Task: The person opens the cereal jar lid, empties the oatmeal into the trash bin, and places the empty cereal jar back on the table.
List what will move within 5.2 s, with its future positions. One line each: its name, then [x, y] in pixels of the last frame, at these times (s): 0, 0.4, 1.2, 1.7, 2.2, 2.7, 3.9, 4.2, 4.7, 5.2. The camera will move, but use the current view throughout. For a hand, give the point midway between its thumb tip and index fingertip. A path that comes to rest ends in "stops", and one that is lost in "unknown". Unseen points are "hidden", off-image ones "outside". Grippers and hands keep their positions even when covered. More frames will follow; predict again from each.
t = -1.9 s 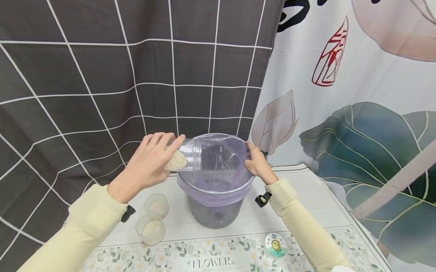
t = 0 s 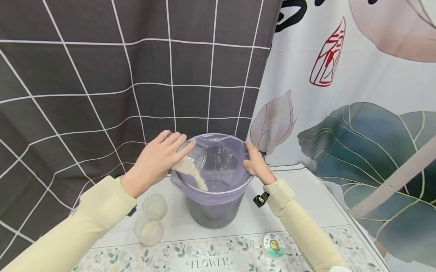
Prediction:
large clear plastic cereal jar: [185, 156] [185, 154] [185, 151] [189, 154] [195, 156] [204, 154] [215, 154] [214, 154] [203, 149] [199, 144]
left hand: [182, 151] [184, 148] [192, 150] [198, 153] [196, 155] [203, 155] [211, 154] [209, 154] [204, 147] [206, 145]

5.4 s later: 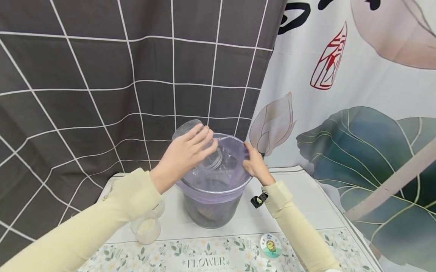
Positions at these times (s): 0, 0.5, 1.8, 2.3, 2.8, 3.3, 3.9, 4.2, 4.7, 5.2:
large clear plastic cereal jar: [198, 146] [198, 152] [212, 159] [209, 163] [208, 167] [209, 170] [235, 178] [244, 179] [247, 181] [248, 188]
left hand: [207, 145] [199, 147] [204, 164] [205, 168] [211, 172] [213, 175] [237, 184] [247, 187] [250, 188] [250, 196]

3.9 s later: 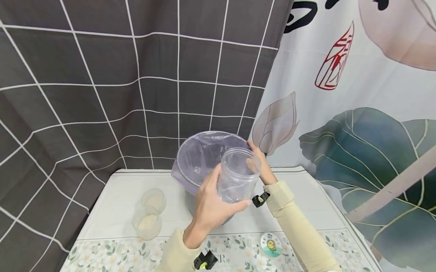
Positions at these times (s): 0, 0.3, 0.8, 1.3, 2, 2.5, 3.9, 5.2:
large clear plastic cereal jar: [238, 176] [248, 178] [251, 180] [252, 187] [251, 202] [250, 209] [242, 227] [241, 234]
left hand: [240, 182] [251, 186] [254, 186] [254, 194] [253, 209] [253, 215] [245, 233] [241, 240]

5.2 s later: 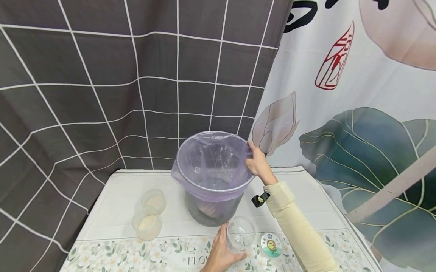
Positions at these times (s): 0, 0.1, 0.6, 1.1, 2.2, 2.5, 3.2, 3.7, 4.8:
left hand: [241, 241] [242, 240] [240, 240] [241, 243] [240, 244] [239, 243] [233, 246] [216, 240] [161, 250]
right hand: [253, 150] [253, 151] [253, 150] [253, 151] [253, 150] [250, 145] [266, 151] [265, 168] [259, 194]

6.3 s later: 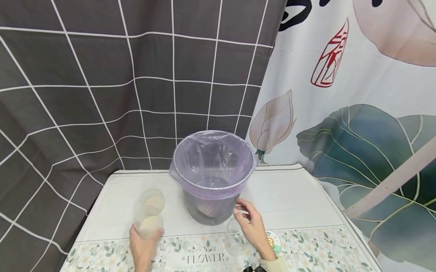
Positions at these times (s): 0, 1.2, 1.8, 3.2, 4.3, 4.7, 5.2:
small translucent container of pale grains: [148, 223] [194, 227] [213, 228] [218, 228] stops
left hand: [148, 228] [194, 230] [213, 229] [219, 232] stops
right hand: [238, 206] [222, 218] [218, 224] [226, 216] [226, 219] [226, 219] [220, 223]

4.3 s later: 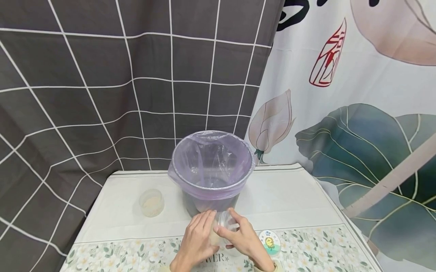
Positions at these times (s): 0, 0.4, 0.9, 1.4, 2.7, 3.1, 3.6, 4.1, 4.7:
small translucent container of pale grains: [218, 228] [218, 228] [217, 229] [217, 231] [215, 239] [217, 238] [218, 234] stops
left hand: [219, 229] [218, 229] [218, 232] [218, 234] [216, 244] [219, 242] [216, 237] [215, 231] [215, 233]
right hand: [226, 219] [225, 219] [219, 223] [216, 225] [214, 239] [215, 240] [218, 226] stops

